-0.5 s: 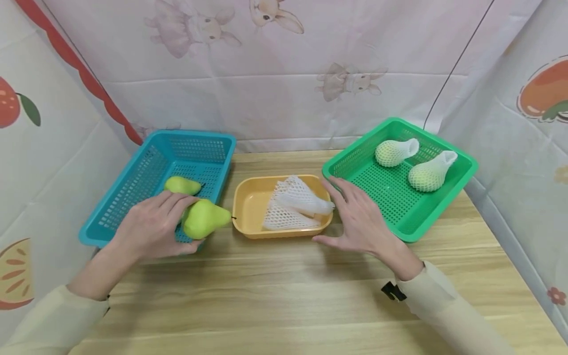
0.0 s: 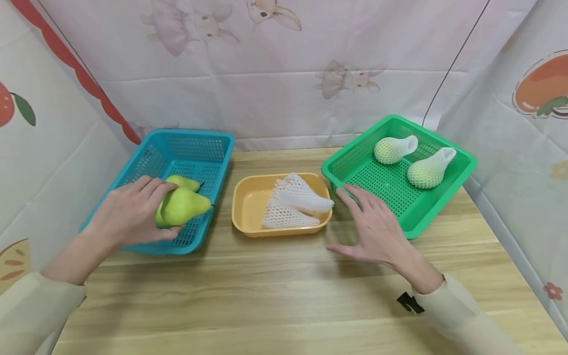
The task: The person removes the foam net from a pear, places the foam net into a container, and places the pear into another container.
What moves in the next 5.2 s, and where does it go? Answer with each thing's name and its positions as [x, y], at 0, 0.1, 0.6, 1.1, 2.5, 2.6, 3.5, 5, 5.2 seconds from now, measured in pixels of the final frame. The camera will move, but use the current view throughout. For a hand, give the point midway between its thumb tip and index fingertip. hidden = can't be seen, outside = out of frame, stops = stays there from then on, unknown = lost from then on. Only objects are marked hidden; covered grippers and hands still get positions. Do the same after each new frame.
green pear: [184, 206] [178, 204] [170, 202] [180, 209] [182, 222] [182, 224] [177, 225] stops
left hand: [174, 206] [170, 204] [163, 205] [175, 211] [175, 223] [175, 222] [195, 206] [238, 225] [238, 225]
right hand: [327, 217] [330, 218] [338, 219] [337, 221] [339, 221] [339, 220] [366, 206] [408, 158] [408, 152]

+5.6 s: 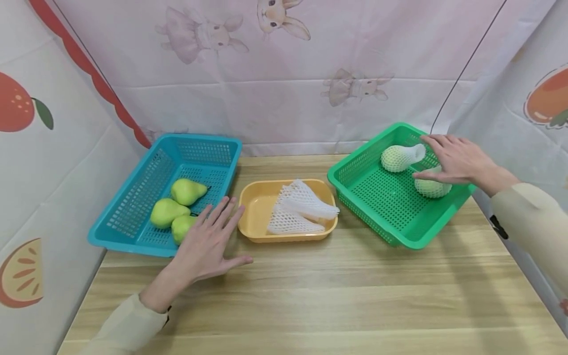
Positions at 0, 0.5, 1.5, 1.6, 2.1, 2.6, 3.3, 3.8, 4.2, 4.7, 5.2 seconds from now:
white foam net: [402, 157] [402, 157] [402, 157] [398, 158] [393, 160] [389, 164] [387, 164] [383, 169] [383, 167] [383, 164] [382, 158]
right hand: [413, 156] [414, 153] [406, 158] [403, 158] [392, 160] [388, 167] [385, 167] [382, 167] [383, 165] [385, 161] [383, 156]

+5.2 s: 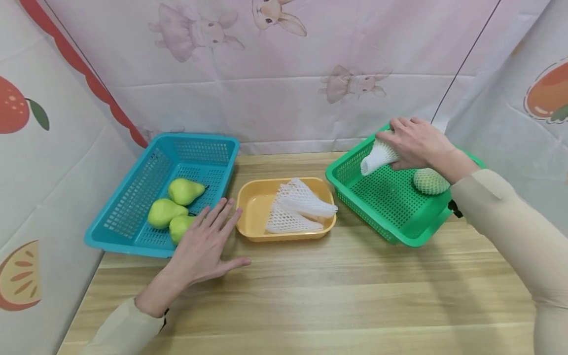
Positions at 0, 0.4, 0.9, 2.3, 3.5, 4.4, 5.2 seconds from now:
green pear: [387, 150] [384, 152] [382, 163] [348, 225] [320, 278] stops
white foam net: [380, 156] [378, 159] [379, 168] [349, 227] [320, 282] stops
right hand: [381, 154] [377, 156] [375, 166] [343, 226] [314, 278] [313, 282] [318, 280]

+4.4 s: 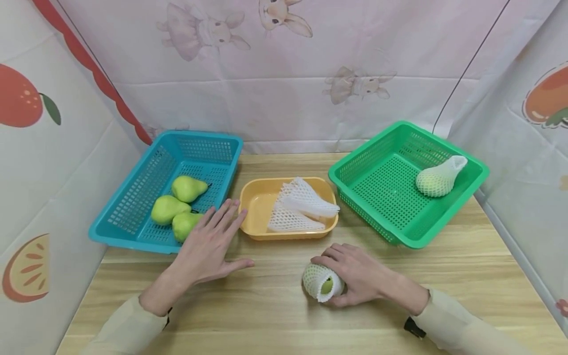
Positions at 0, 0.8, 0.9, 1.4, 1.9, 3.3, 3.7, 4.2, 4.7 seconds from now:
green pear: [320, 281] [323, 279] [324, 280] [325, 269] [322, 257] [308, 247] stops
white foam net: [321, 282] [324, 279] [325, 280] [326, 270] [324, 258] [310, 248] stops
left hand: [247, 235] [246, 237] [246, 237] [250, 238] [257, 240] [297, 249] stops
right hand: [315, 281] [319, 279] [319, 279] [321, 270] [317, 260] [306, 246] [302, 247] stops

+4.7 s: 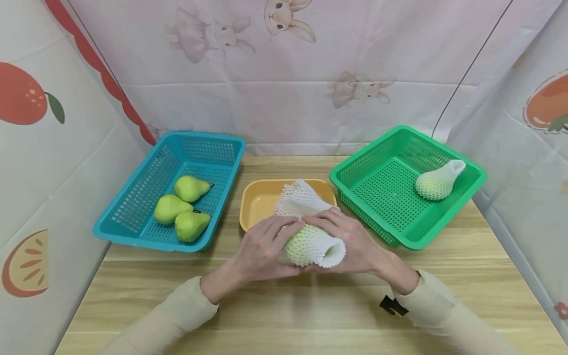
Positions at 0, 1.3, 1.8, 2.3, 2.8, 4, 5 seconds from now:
left hand: [301, 246] [294, 242] [296, 241] [302, 245] [302, 247] [284, 242] [296, 248]

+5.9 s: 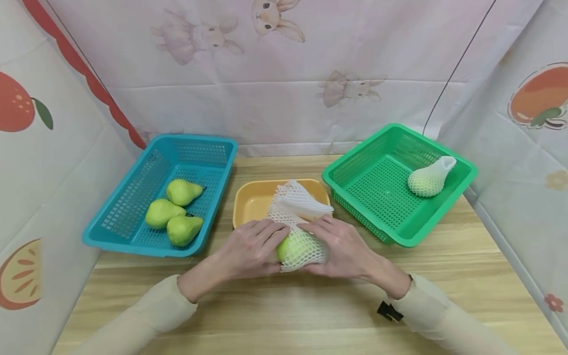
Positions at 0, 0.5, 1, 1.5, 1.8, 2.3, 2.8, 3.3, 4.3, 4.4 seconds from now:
green pear: [296, 248] [286, 247] [275, 246] [254, 241] [245, 238] [227, 234] [214, 228] [207, 226] stops
white foam net: [304, 249] [299, 248] [297, 245] [296, 246] [295, 245] [288, 246] [273, 236] [260, 223] [252, 211] [250, 212]
left hand: [286, 248] [275, 247] [265, 247] [243, 240] [233, 237] [216, 232] [204, 228] [197, 227] stops
right hand: [297, 248] [298, 246] [299, 244] [301, 242] [304, 241] [297, 238] [280, 224] [268, 207] [253, 195] [254, 197]

